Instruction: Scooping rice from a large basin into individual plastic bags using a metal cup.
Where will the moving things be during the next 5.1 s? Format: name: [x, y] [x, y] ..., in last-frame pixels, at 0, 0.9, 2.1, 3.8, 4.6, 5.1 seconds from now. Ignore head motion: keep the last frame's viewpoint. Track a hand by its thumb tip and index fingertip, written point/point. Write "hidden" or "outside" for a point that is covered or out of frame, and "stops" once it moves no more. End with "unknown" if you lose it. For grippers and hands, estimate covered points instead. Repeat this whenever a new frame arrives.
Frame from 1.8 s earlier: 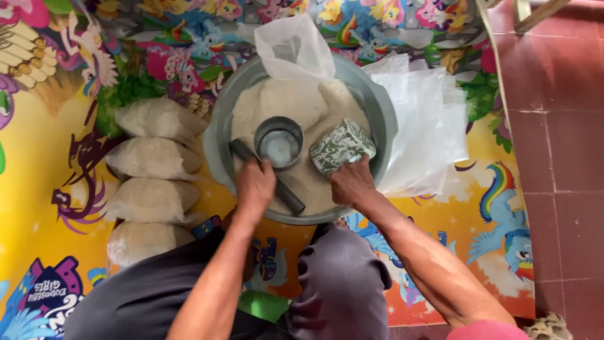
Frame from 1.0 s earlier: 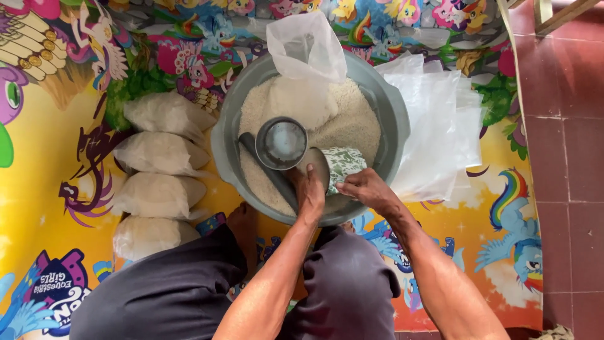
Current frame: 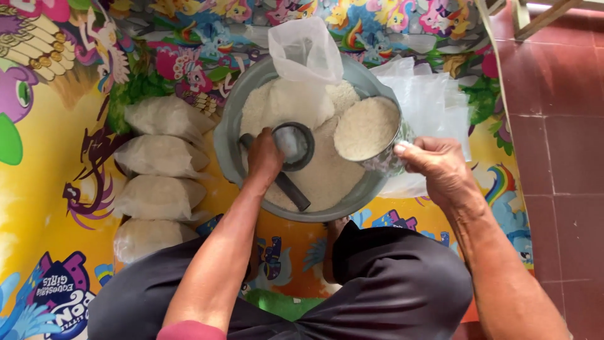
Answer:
green and white enamel mug: [375, 134] [368, 129] [371, 131] [376, 97] [370, 120] [380, 117]
round metal measuring cup: [291, 146] [304, 157] [307, 159] [295, 163] stops
left hand: [278, 150]/[271, 132] [292, 160]/[285, 156] [288, 163]/[284, 154] [355, 293]/[354, 293] [304, 315]/[303, 309] [290, 311]/[291, 307]
right hand: [395, 151]/[407, 160] [379, 151]/[392, 162] [382, 150]/[395, 166] [400, 125]/[415, 134] [374, 151]/[403, 172] [376, 147]/[407, 168]

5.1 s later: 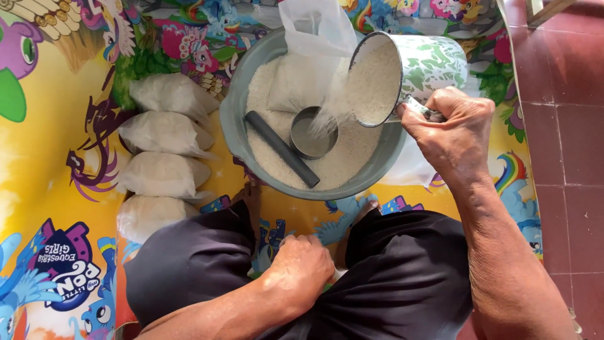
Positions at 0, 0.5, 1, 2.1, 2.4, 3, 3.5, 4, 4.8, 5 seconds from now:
green and white enamel mug: [408, 77] [403, 77] [404, 77] [410, 70] [408, 71] [414, 70] [410, 65] stops
left hand: [309, 275]/[309, 273] [307, 288]/[304, 284] [318, 284]/[316, 276] [318, 290]/[317, 283] [317, 296]/[315, 286] [315, 294]/[312, 287] [314, 294]/[312, 289] [315, 293]/[311, 288] [311, 295]/[308, 289] [311, 297]/[309, 292]

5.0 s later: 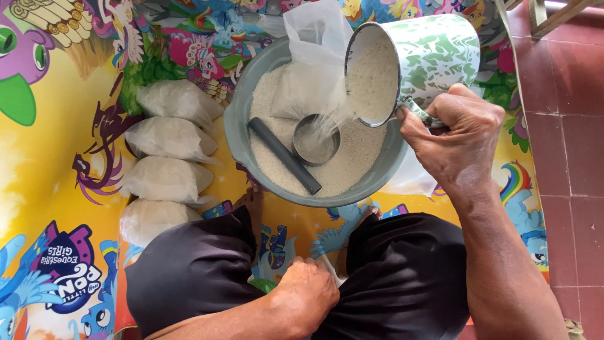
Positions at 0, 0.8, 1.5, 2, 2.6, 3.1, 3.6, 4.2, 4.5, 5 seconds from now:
green and white enamel mug: [412, 67] [414, 65] [410, 64] [413, 65] [413, 65] [409, 63] [419, 59] [426, 58] [421, 58] [421, 57]
right hand: [405, 113]/[436, 135] [402, 112]/[438, 135] [404, 114]/[437, 136] [405, 113]/[439, 135] [404, 111]/[440, 139] [399, 113]/[439, 141] [407, 108]/[441, 137] [410, 109]/[450, 140] stops

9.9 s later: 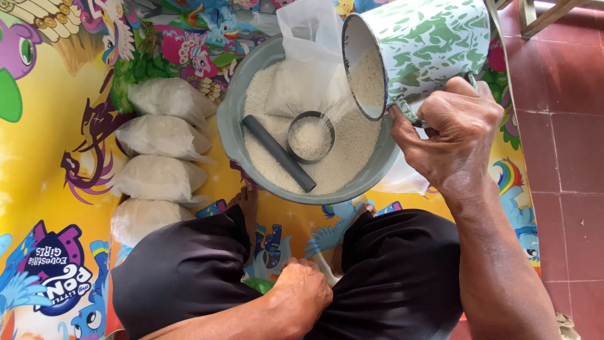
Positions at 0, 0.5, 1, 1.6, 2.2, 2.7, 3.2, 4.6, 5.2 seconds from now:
green and white enamel mug: [415, 52] [413, 51] [419, 52] [411, 51] [419, 46] [411, 49] [405, 49] [409, 51] [398, 48]
right hand: [397, 105]/[436, 141] [396, 107]/[438, 144] [397, 106]/[438, 144] [394, 108]/[433, 143] [393, 99]/[433, 138] [391, 103]/[425, 142] [387, 104]/[424, 139] [388, 102]/[417, 141] [377, 102]/[407, 137]

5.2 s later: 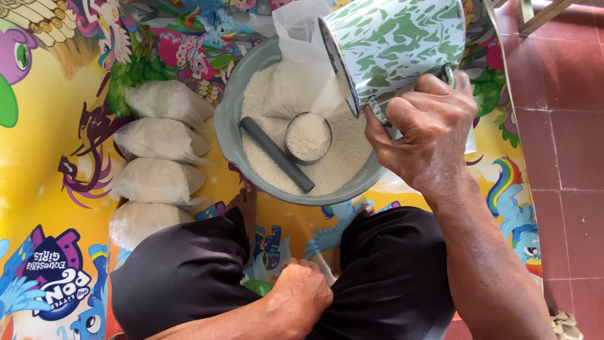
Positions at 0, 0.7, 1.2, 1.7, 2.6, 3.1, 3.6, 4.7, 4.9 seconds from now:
green and white enamel mug: [394, 49] [403, 59] [407, 47] [404, 55] [401, 51] [425, 45] [518, 84] [374, 105] [368, 101]
left hand: [302, 297]/[299, 292] [300, 296]/[297, 289] [299, 296]/[298, 289] [301, 294]/[299, 286] [301, 295]/[298, 290] [305, 288]/[301, 283] [305, 255]/[308, 248] [267, 224]/[257, 218] [265, 226]/[255, 222]
right hand: [374, 104]/[403, 139] [384, 118]/[414, 154] [383, 100]/[413, 138] [383, 112]/[408, 147] [381, 110]/[400, 141] [404, 112]/[412, 134] [540, 116]/[542, 149] [379, 140]/[384, 145] [364, 137]/[371, 142]

